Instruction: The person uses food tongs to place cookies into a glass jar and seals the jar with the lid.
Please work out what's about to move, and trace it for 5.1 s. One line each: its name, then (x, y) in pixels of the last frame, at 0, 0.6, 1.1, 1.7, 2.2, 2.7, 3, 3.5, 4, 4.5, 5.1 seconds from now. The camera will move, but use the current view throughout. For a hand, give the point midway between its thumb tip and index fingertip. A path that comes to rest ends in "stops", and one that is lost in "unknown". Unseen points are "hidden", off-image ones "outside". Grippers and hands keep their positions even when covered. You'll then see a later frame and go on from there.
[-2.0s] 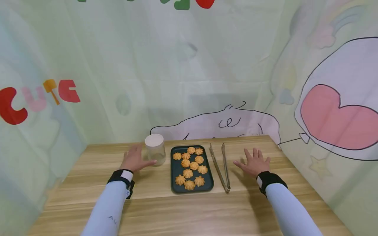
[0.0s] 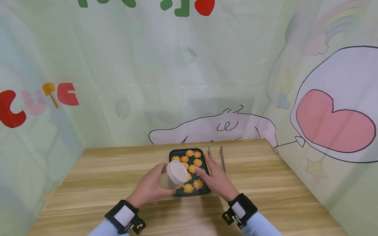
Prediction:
clear glass jar: (172, 179) (175, 194) stops
white round jar lid: (178, 172) (189, 192) (187, 193) (186, 192) (187, 193) (188, 195) (189, 195) (190, 195) (190, 196) (206, 187) (241, 178)
left hand: (177, 177) (187, 195) (188, 201) (185, 198) (185, 197) (185, 199) (185, 199) (185, 199) (186, 201) (183, 196) (182, 195)
right hand: (205, 160) (191, 180) (188, 185) (189, 185) (189, 188) (190, 188) (193, 185) (193, 185) (193, 187) (209, 182) (244, 175)

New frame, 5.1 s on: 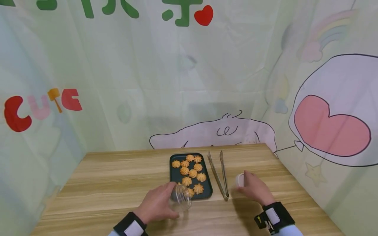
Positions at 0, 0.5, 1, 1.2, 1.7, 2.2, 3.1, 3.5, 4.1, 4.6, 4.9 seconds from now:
clear glass jar: (178, 198) (177, 198) (166, 184) (161, 181) (153, 181) stops
white round jar lid: (241, 182) (248, 192) (250, 195) (252, 197) (253, 200) (254, 199) (256, 196) stops
metal food tongs: (220, 176) (220, 176) (220, 176) (220, 176) (220, 176) (220, 176) (220, 176) (220, 175) (223, 174) (228, 169) (227, 165)
left hand: (182, 199) (181, 199) (172, 186) (168, 180) (159, 177) (151, 179) (144, 183) (144, 183) (145, 182) (149, 178) (154, 173)
right hand: (244, 179) (253, 190) (251, 192) (251, 186) (249, 183) (240, 173) (225, 178) (223, 182) (228, 182) (232, 175) (231, 171)

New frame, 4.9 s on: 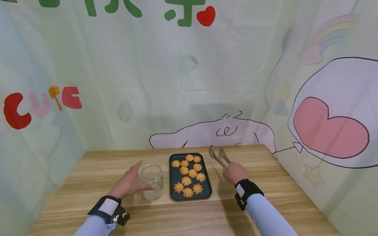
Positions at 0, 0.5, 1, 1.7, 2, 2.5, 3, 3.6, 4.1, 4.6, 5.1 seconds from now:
clear glass jar: (152, 182) (152, 182) (153, 181) (154, 181) (154, 180) (155, 180) (157, 176) stops
metal food tongs: (227, 165) (217, 165) (204, 172) (199, 174) (199, 173) (200, 172) (201, 165) (187, 159) (182, 165) (182, 165) (190, 160)
golden swirl cookie: (184, 170) (184, 170) (184, 170) (184, 170) (184, 169) (184, 168) (184, 159) (164, 153) (159, 160) (162, 182) (162, 183)
left hand: (154, 172) (156, 175) (159, 177) (160, 177) (160, 178) (162, 176) (163, 173) (164, 170) stops
right hand: (231, 171) (222, 172) (211, 179) (205, 181) (205, 180) (206, 178) (208, 171) (193, 167) (189, 172) (189, 172) (197, 167)

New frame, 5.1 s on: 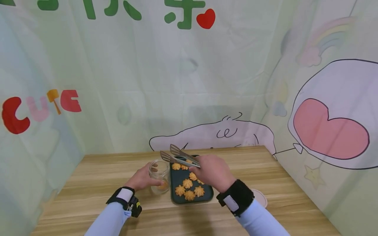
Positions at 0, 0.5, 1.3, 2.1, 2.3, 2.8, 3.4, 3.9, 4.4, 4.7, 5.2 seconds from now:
metal food tongs: (191, 163) (202, 162) (215, 173) (212, 176) (212, 176) (211, 176) (213, 175) (208, 169) (197, 168) (191, 169) (184, 172)
golden swirl cookie: (198, 169) (198, 169) (198, 169) (198, 169) (198, 169) (198, 169) (199, 168) (193, 158) (177, 155) (169, 156) (161, 161)
right hand: (198, 170) (209, 170) (221, 180) (218, 183) (217, 183) (217, 183) (219, 182) (214, 176) (203, 173) (197, 175) (190, 177)

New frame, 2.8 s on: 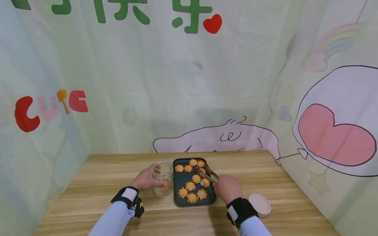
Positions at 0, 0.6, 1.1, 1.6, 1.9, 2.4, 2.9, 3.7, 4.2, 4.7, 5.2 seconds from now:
metal food tongs: (215, 178) (217, 178) (212, 171) (201, 170) (195, 171) (188, 174) (188, 174) (199, 170) (211, 176) (213, 182) (212, 184)
golden swirl cookie: (201, 171) (202, 170) (197, 160) (181, 156) (174, 157) (166, 162) (168, 183) stops
right hand: (221, 186) (222, 185) (218, 179) (207, 176) (201, 177) (194, 179) (194, 180) (205, 178) (217, 184) (219, 189) (218, 191)

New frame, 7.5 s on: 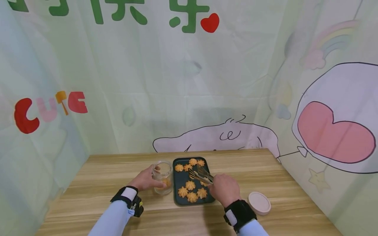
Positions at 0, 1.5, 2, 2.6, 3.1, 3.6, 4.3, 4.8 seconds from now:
metal food tongs: (210, 181) (205, 182) (208, 176) (199, 171) (188, 173) (193, 172) (210, 173) (218, 183)
golden swirl cookie: (194, 174) (192, 174) (193, 166) (180, 157) (167, 161) (165, 182) stops
right hand: (216, 189) (212, 189) (215, 184) (205, 176) (194, 179) (198, 176) (216, 181) (224, 190)

